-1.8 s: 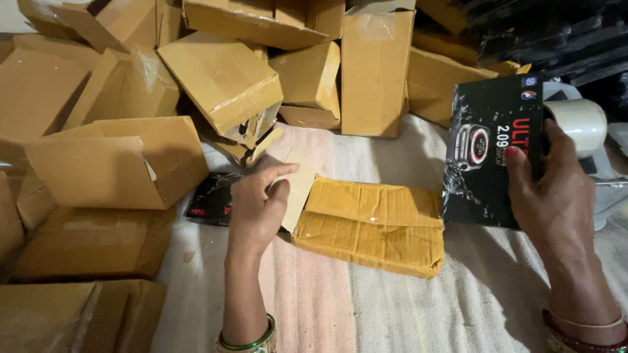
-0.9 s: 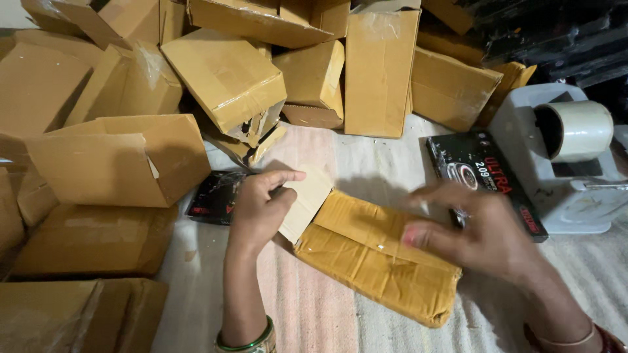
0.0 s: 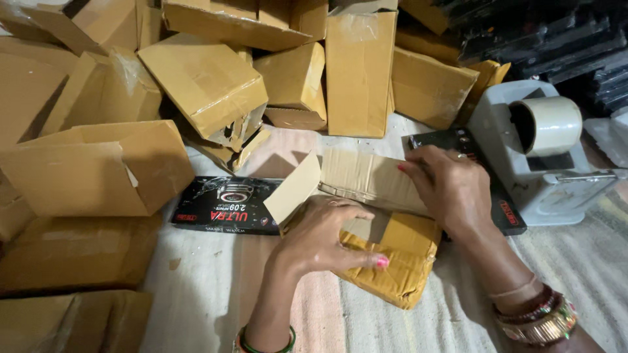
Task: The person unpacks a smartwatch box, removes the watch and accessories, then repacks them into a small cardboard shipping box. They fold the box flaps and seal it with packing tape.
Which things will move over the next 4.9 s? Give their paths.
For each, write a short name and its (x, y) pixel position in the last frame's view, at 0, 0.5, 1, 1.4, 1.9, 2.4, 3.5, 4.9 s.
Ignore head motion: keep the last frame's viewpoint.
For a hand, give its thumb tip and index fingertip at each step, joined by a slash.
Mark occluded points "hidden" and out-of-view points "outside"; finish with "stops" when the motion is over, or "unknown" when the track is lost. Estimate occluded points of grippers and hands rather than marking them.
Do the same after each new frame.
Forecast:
small yellow-brown cardboard shipping box: (365, 235) (367, 237) (356, 207) (346, 200) (350, 208) (342, 217) (356, 209) (358, 207)
left hand: (379, 270)/(365, 216) (392, 313)/(384, 228) (379, 268)/(377, 182) (375, 236)/(353, 218) (351, 237)/(349, 239) (337, 285)/(321, 161) (332, 202)/(335, 173) (316, 171)/(305, 151)
right hand: (403, 167)/(414, 159) (408, 179)/(410, 171) (440, 182)/(453, 150) (431, 185)/(424, 178) (393, 181)/(394, 194) (379, 226)/(393, 166) (390, 205)/(390, 199) (344, 233)/(331, 169)

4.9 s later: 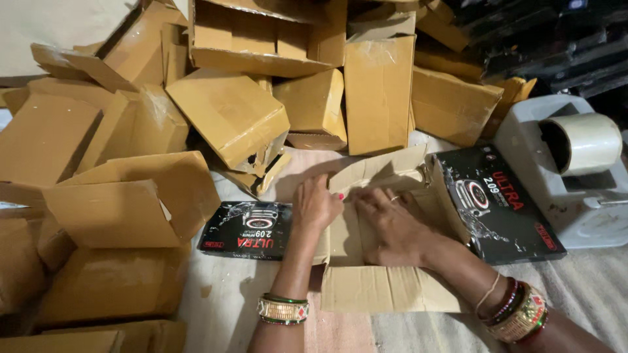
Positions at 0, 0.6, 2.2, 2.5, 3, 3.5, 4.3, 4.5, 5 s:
small yellow-brown cardboard shipping box: (383, 230) (381, 224) (390, 231) (381, 229) (384, 249) (383, 252) (370, 232) (375, 229) (380, 233)
white foam sheet: hidden hidden outside (563, 87) (355, 209) (352, 206) (370, 235) (372, 229) (376, 233)
left hand: (338, 193)/(327, 174) (343, 195)/(332, 182) (340, 202)/(334, 195) (331, 206)/(323, 195) (326, 209)/(326, 203) (324, 202)/(323, 206) (326, 192)/(315, 207) (329, 188)/(303, 214) (328, 203)/(329, 187)
right hand: (370, 258)/(354, 193) (348, 247)/(353, 191) outside (508, 103)/(490, 63) (400, 198)/(361, 175) (397, 191)/(362, 167) (392, 215)/(364, 191) (381, 260)/(343, 232) (384, 251)/(338, 225)

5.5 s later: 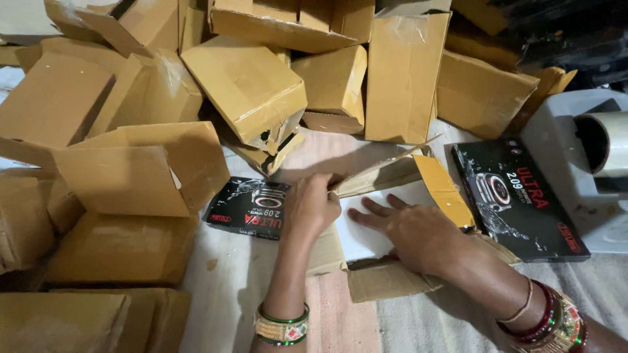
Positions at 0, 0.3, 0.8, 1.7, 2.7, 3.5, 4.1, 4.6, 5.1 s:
small yellow-brown cardboard shipping box: (394, 221) (399, 218) (400, 225) (405, 236) (394, 234) (395, 237) (387, 235) (406, 211) (419, 205)
black ULTRA smartwatch box: (515, 200) (515, 200) (517, 206) hidden (400, 237) (391, 239) (393, 241) (414, 215) (420, 199)
white foam sheet: (391, 220) (394, 219) (390, 226) (401, 241) hidden hidden hidden hidden hidden
left hand: (331, 197)/(341, 182) (337, 189)/(344, 174) (328, 189)/(340, 172) (358, 195)/(339, 194) (349, 208)/(340, 203) (335, 223)/(329, 207) (327, 204)/(325, 194) (321, 181)/(318, 177) (323, 177)/(320, 164)
right hand: (394, 249)/(349, 211) (389, 252)/(355, 214) (475, 198)/(520, 162) unknown

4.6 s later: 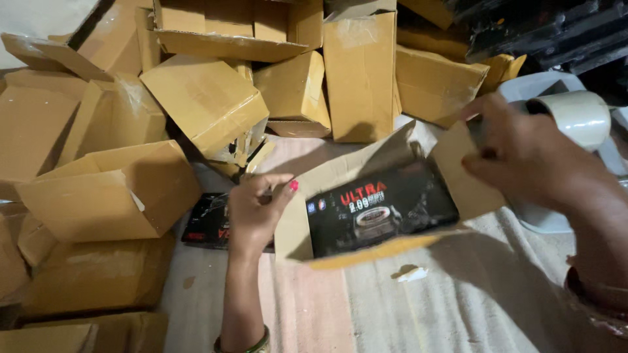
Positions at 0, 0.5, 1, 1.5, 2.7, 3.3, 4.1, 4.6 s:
small yellow-brown cardboard shipping box: (373, 208) (384, 200) (385, 201) (388, 198) (372, 201) stops
black ULTRA smartwatch box: (381, 211) (384, 195) (390, 192) (389, 196) (362, 233) hidden hidden hidden
white foam sheet: hidden outside outside (596, 34) (371, 194) (370, 200) stops
left hand: (290, 188)/(288, 184) (292, 183)/(288, 171) (337, 210)/(336, 192) (366, 251)/(333, 167) (307, 197)/(279, 174) (302, 197)/(302, 202) (337, 203)/(319, 220) (328, 212)/(317, 194)
right hand: (460, 164)/(459, 118) (623, 136)/outside (617, 101)/outside (507, 98)/(523, 77) (384, 225)/(362, 204) (370, 233)/(341, 202) (357, 237)/(346, 151) (355, 240)/(347, 142)

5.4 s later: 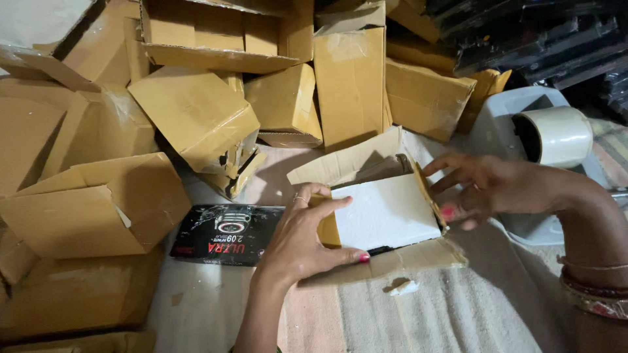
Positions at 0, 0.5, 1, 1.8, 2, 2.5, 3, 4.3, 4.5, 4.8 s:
small yellow-brown cardboard shipping box: (380, 216) (377, 212) (375, 219) (365, 206) (352, 212) (357, 212) stops
white foam sheet: (383, 212) (377, 212) (369, 222) (365, 209) (352, 212) (359, 226) (358, 239) (363, 232) (362, 234) (362, 240)
left hand: (358, 256)/(347, 200) (361, 253)/(347, 194) (348, 236)/(345, 198) (325, 232)/(295, 172) (329, 225)/(294, 170) (330, 234)/(309, 184) (310, 209)/(311, 190) (322, 217)/(317, 189) (321, 215)/(316, 199) (315, 211)/(311, 209)
right hand: (447, 206)/(434, 173) (434, 241)/(404, 162) (402, 221)/(423, 178) (406, 202)/(415, 128) (385, 210)/(415, 132) (386, 214)/(392, 139) (392, 211)/(394, 164) (397, 189)/(396, 156) (406, 185)/(405, 176) (404, 184)/(404, 184)

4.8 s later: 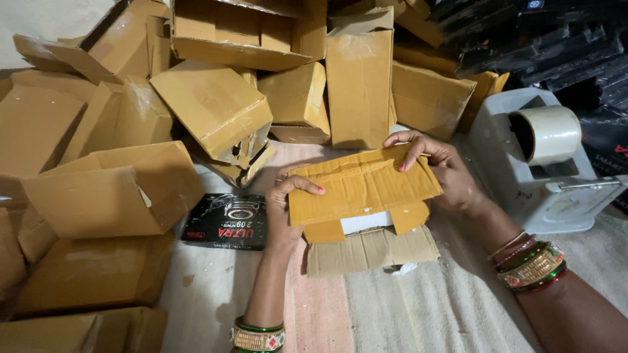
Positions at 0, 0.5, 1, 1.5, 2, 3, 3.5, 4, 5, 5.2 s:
small yellow-brown cardboard shipping box: (363, 199) (361, 194) (372, 193) (405, 150) (363, 151) (357, 181) (354, 181) (353, 182) (373, 202) (376, 203)
white foam sheet: (366, 223) (366, 214) (373, 223) (388, 172) (346, 140) hidden hidden hidden hidden hidden
left hand: (321, 197)/(318, 194) (324, 224)/(323, 202) (348, 213)/(353, 200) (294, 194)/(258, 138) (362, 189)/(316, 163) (324, 191)/(324, 185) (324, 190)/(327, 184) (330, 194)/(331, 182) (343, 237)/(312, 210) (326, 240)/(321, 229)
right hand: (405, 171)/(406, 170) (396, 176)/(401, 157) (411, 214)/(416, 185) (419, 163)/(417, 141) (374, 170)/(367, 163) (405, 164)/(391, 152) (390, 209)/(376, 148) (368, 222)/(355, 147) (374, 246)/(351, 169) (379, 245)/(355, 169)

